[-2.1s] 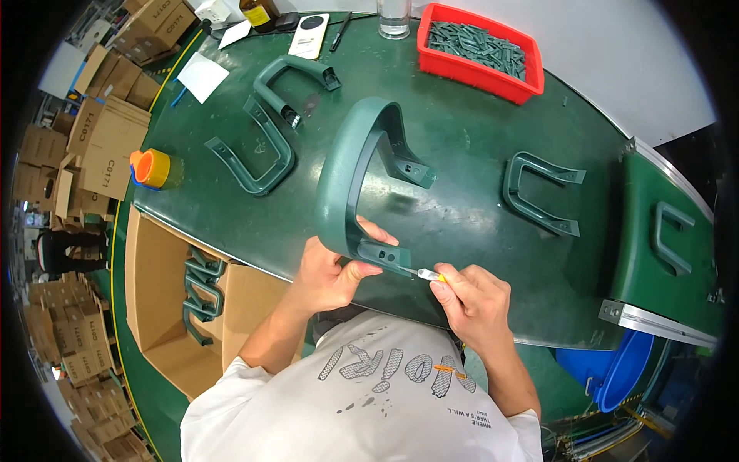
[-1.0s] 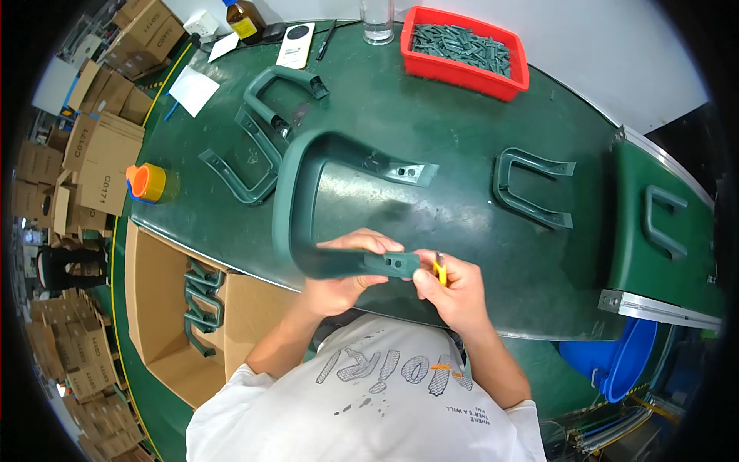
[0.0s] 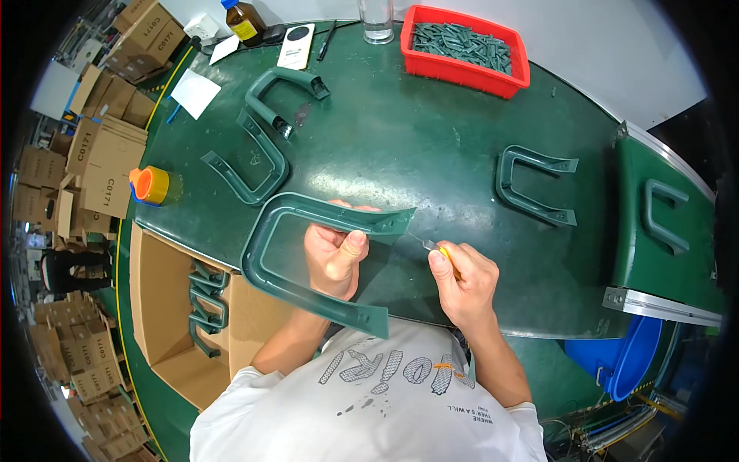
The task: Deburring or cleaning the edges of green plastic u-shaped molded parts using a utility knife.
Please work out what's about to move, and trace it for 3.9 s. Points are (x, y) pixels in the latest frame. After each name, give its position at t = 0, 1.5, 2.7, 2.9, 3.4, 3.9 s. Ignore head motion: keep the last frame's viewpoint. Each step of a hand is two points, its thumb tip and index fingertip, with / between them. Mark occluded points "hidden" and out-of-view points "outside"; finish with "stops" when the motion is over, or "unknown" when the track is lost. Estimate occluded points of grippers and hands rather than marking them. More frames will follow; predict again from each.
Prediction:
green U-shaped plastic handle: (261, 240) (275, 269) (378, 284) (378, 283) (380, 287) (374, 304)
yellow utility knife: (443, 254) (464, 252) (430, 259) (430, 259) (433, 256) (470, 236)
left hand: (366, 233)/(354, 210) (384, 258)/(373, 230) (388, 246)/(388, 223) (388, 247)/(387, 224) (390, 252)/(389, 230) (400, 275)/(402, 245)
right hand: (430, 251)/(437, 253) (438, 246)/(431, 251) (425, 258)/(427, 259) (425, 257)/(427, 260) (429, 254)/(431, 257) (461, 229)/(452, 238)

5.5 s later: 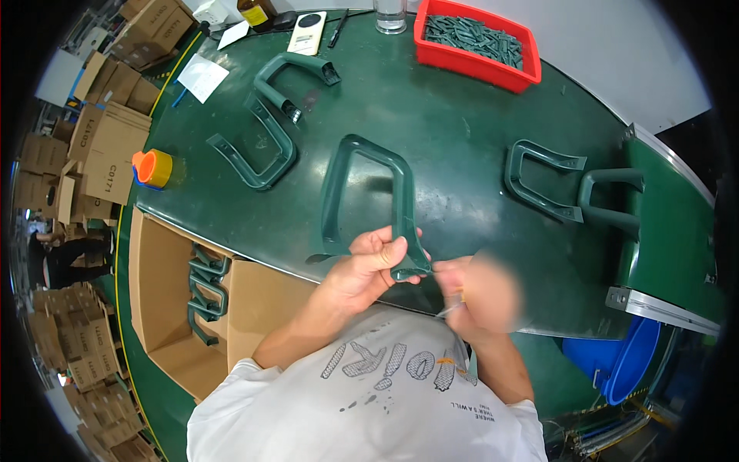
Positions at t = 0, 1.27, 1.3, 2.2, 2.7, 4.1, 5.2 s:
green U-shaped plastic handle: (372, 162) (276, 242) (276, 242) (390, 207) (391, 212) (281, 177) (215, 338)
yellow utility knife: (458, 300) (426, 310) (425, 308) (437, 277) (428, 265) (480, 288) hidden
left hand: (399, 239)/(421, 236) (375, 221)/(363, 193) (375, 221)/(363, 193) (400, 229)/(402, 233) (399, 232)/(403, 242) (301, 200)/(310, 194) (200, 333)/(200, 327)
right hand: (444, 274)/(447, 269) (397, 311)/(410, 302) (398, 310)/(411, 301) (428, 267)/(428, 269) (417, 246)/(427, 266) (486, 251)/(471, 252) (431, 210)/(435, 221)

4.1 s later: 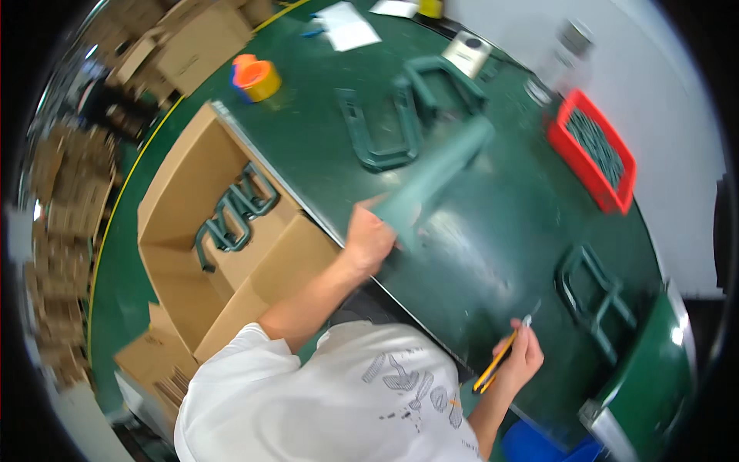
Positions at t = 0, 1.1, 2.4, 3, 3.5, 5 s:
green U-shaped plastic handle: (436, 179) (221, 267) (213, 246) (209, 259) stops
yellow utility knife: (503, 353) hidden hidden (573, 291) hidden (527, 254)
green U-shaped plastic handle: (575, 281) (575, 281) (575, 281) (575, 281) (465, 271) (492, 210)
left hand: (416, 203)/(417, 199) (202, 252)/(205, 246) (217, 247)/(214, 245) (243, 182)/(246, 176) (480, 224)/(475, 238) (495, 219)/(488, 211)
right hand: (525, 326)/(511, 321) (505, 271)/(497, 281) (490, 283)/(488, 288) (567, 284)/(580, 280) (489, 305)/(491, 291) (514, 241)/(515, 238)

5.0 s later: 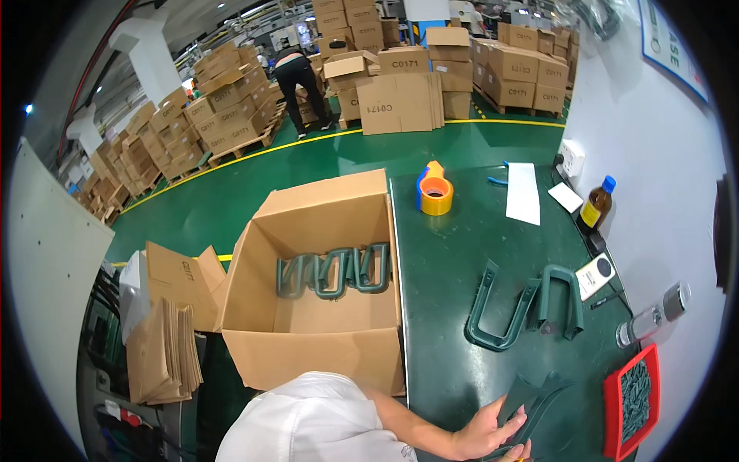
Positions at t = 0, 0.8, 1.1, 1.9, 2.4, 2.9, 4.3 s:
yellow utility knife: (521, 459) outside outside outside outside outside outside
green U-shaped plastic handle: (522, 418) (514, 439) (485, 410) (445, 441) (480, 373) (482, 383) (427, 439)
left hand: (520, 423)/(520, 415) (478, 453)/(485, 434) (494, 402)/(491, 396) (477, 439)/(499, 415) (470, 447)/(485, 434) (451, 441)/(473, 438) (479, 444)/(492, 435)
right hand: (520, 445)/(522, 442) (480, 450)/(475, 452) (457, 459)/(453, 461) (485, 456)/(476, 450) outside outside (490, 460)/(492, 455)

